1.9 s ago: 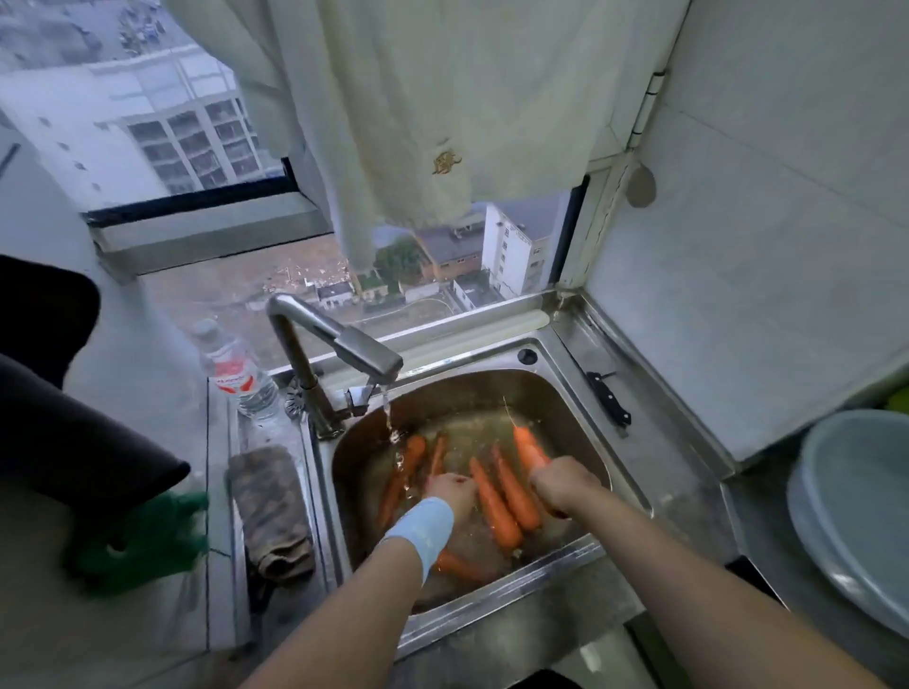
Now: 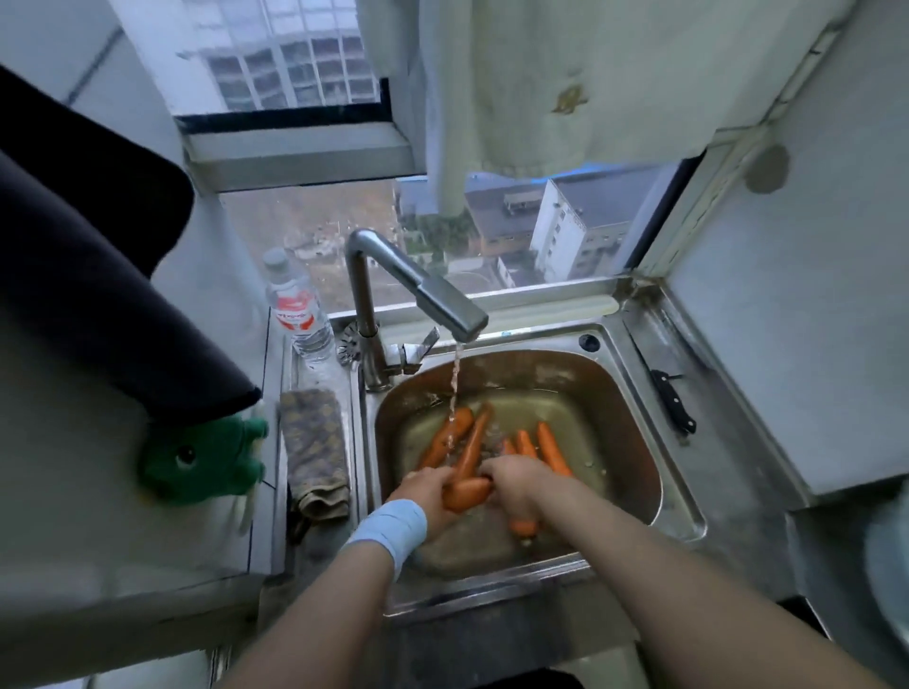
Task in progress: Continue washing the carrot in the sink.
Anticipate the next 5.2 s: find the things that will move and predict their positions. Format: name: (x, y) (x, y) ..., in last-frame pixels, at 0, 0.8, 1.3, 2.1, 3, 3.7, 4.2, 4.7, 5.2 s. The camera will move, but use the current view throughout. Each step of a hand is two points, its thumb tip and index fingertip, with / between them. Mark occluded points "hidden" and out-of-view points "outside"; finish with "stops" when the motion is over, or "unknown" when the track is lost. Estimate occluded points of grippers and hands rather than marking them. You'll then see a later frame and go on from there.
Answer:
large orange carrot: (467, 493) (445, 402) (454, 382) (461, 382) (445, 381) (451, 375) (461, 362) (463, 368) (448, 381)
left hand: (457, 517)/(459, 478) (442, 396)/(451, 411) (458, 354)/(459, 396) (472, 346)/(474, 351) (453, 365)/(450, 355) (427, 366)/(431, 402) (453, 352)/(457, 397) (464, 352)/(467, 401) (454, 343)/(468, 391)
right hand: (498, 497)/(485, 478) (425, 387)/(423, 409) (449, 372)/(423, 387) (470, 329)/(447, 360) (453, 349)/(468, 365) (424, 373)/(409, 396) (431, 356)/(422, 380) (457, 352)/(436, 386) (465, 368)/(447, 400)

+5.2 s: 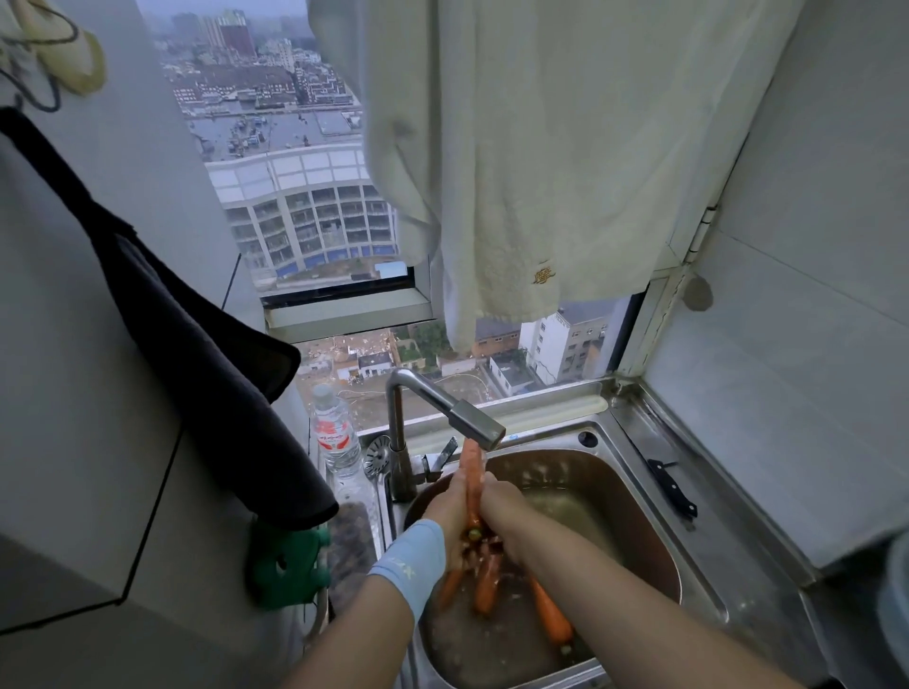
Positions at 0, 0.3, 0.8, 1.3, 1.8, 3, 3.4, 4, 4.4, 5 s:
large orange carrot: (473, 484) (474, 487) (477, 486) (475, 487) (471, 484) (486, 487) (485, 488) (459, 486) (483, 460) (485, 506)
left hand: (476, 451)/(491, 492) (463, 466)/(479, 509) (465, 464)/(484, 505) (464, 474)/(479, 495) (465, 472)/(477, 483) (478, 476)/(497, 474) (486, 487)/(490, 474) (477, 473)/(453, 455) (481, 485)/(474, 468) (449, 473)/(447, 467)
right hand: (486, 472)/(473, 502) (469, 477)/(458, 503) (476, 482)/(460, 500) (475, 490)/(457, 488) (477, 478)/(455, 487) (494, 474)/(471, 497) (502, 474)/(476, 508) (471, 473)/(472, 489) (471, 454)/(484, 444) (460, 479)/(463, 460)

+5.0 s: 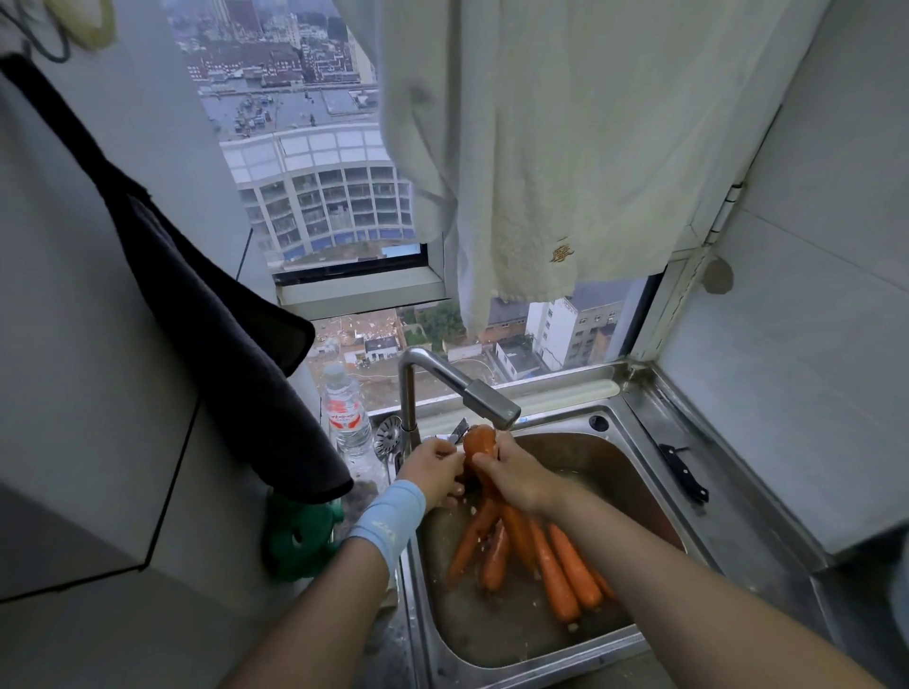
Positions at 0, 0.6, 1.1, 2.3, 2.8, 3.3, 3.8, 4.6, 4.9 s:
large orange carrot: (497, 486) (492, 455) (495, 451) (519, 484) (510, 484) (517, 483) (509, 482) (500, 479) (493, 472)
left hand: (461, 453)/(459, 448) (485, 445)/(475, 436) (489, 438)/(491, 428) (488, 444)/(486, 438) (478, 438)/(478, 434) (486, 444)/(485, 439) (482, 440)/(473, 443) (487, 436)/(485, 450) (493, 440)/(471, 450)
right hand: (473, 459)/(475, 440) (483, 472)/(482, 447) (497, 447)/(494, 450) (504, 442)/(503, 441) (505, 455)/(480, 442) (518, 436)/(497, 448) (484, 463)/(474, 460) (504, 439)/(498, 466) (489, 444)/(498, 442)

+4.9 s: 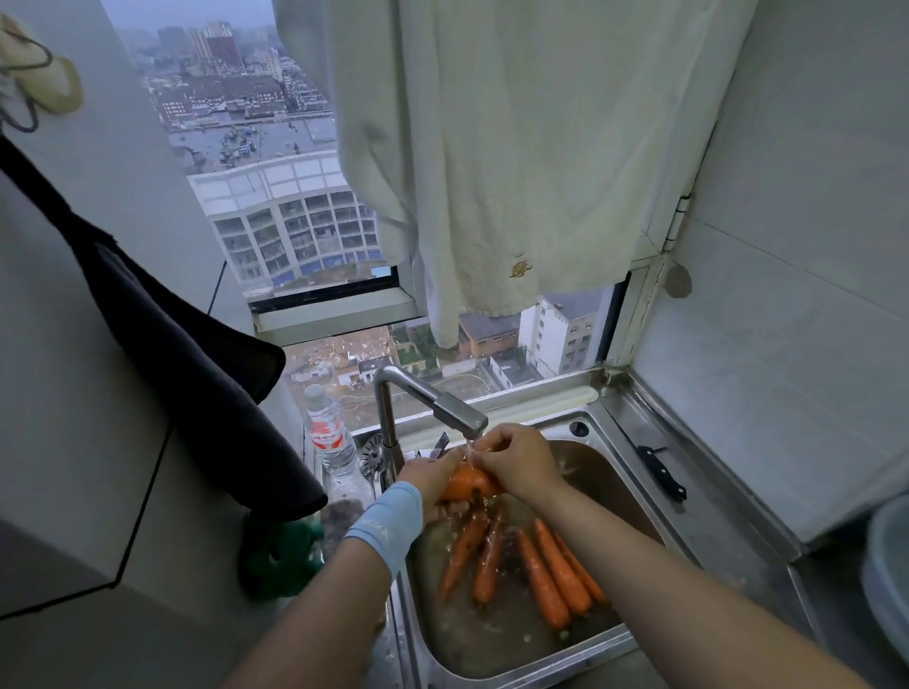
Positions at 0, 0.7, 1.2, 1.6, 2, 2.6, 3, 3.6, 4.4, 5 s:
large orange carrot: (469, 482) (482, 477) (476, 477) (474, 476) (472, 471) (477, 474) (480, 505) (500, 507) stops
left hand: (467, 450)/(448, 462) (467, 466)/(472, 495) (460, 467)/(468, 485) (464, 476)/(474, 475) (466, 454)/(469, 454) (461, 455)/(476, 459) (460, 456)/(464, 454) (483, 448)/(487, 450) (446, 442)/(464, 450) (450, 429)/(472, 446)
right hand: (464, 455)/(472, 452) (483, 452)/(468, 481) (475, 456)/(457, 483) (469, 464)/(457, 485) (478, 463)/(458, 474) (478, 442)/(460, 472) (465, 471)/(460, 483) (474, 492)/(471, 487) (468, 506)/(466, 506) (475, 512)/(467, 513)

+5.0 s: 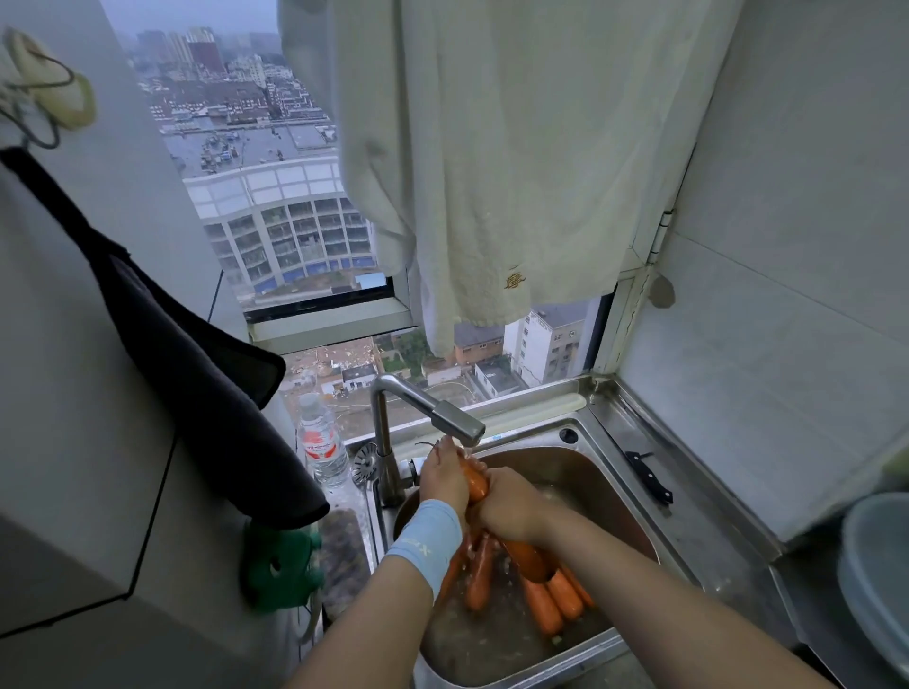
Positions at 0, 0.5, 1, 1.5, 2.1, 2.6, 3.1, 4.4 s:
large orange carrot: (496, 511) (494, 512) (496, 508) (497, 506) (481, 495) (467, 477) (484, 489) (476, 479)
left hand: (447, 437)/(469, 453) (446, 443)/(467, 458) (444, 442)/(465, 458) (442, 443)/(463, 459) (434, 441)/(451, 460) (449, 457)/(448, 461) (459, 441)/(461, 444) (482, 465)/(482, 463)
right hand: (472, 519)/(465, 519) (466, 508)/(463, 520) (466, 515)/(467, 517) (472, 509)/(472, 511) (463, 511)/(461, 497) (454, 498)/(466, 482) (473, 532)/(465, 521) (472, 506)/(476, 495)

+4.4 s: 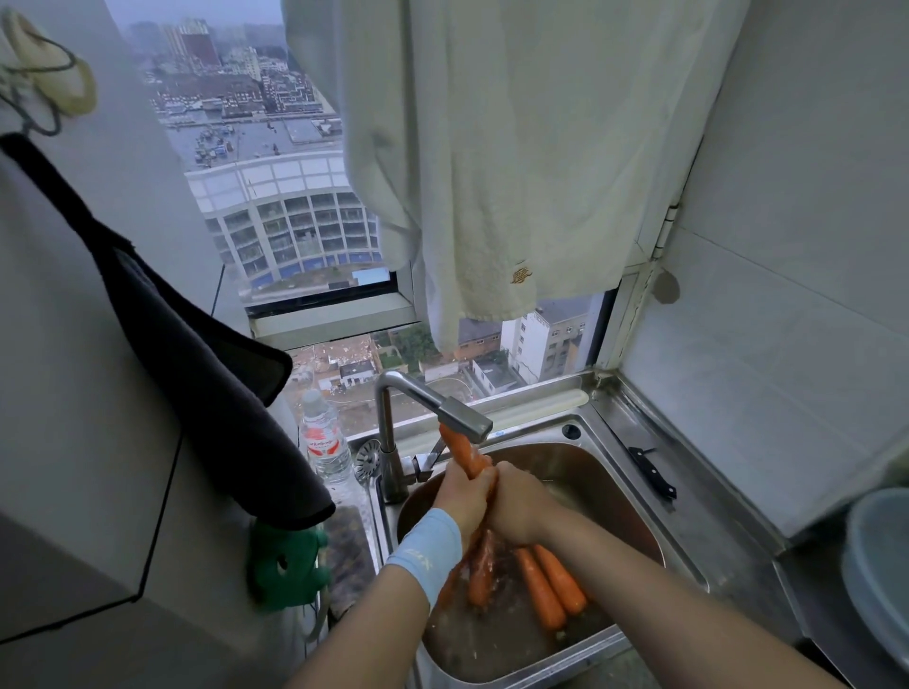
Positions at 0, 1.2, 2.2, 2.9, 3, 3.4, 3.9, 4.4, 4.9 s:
large orange carrot: (481, 476) (469, 479) (468, 478) (481, 485) (482, 493) (490, 495) (502, 496) (498, 502) (491, 501)
left hand: (488, 461)/(487, 460) (455, 457)/(464, 442) (459, 458)/(455, 445) (469, 450)/(468, 447) (460, 439)/(466, 449) (461, 445)/(470, 438) (462, 442)/(476, 448) (447, 438)/(467, 455) (447, 430)/(467, 451)
right hand: (479, 503)/(482, 492) (458, 459)/(447, 467) (474, 443)/(453, 479) (484, 450)/(473, 495) (470, 459)/(463, 495) (496, 449)/(475, 486) (486, 520)/(485, 505) (480, 522)/(482, 520) (468, 517)/(475, 490)

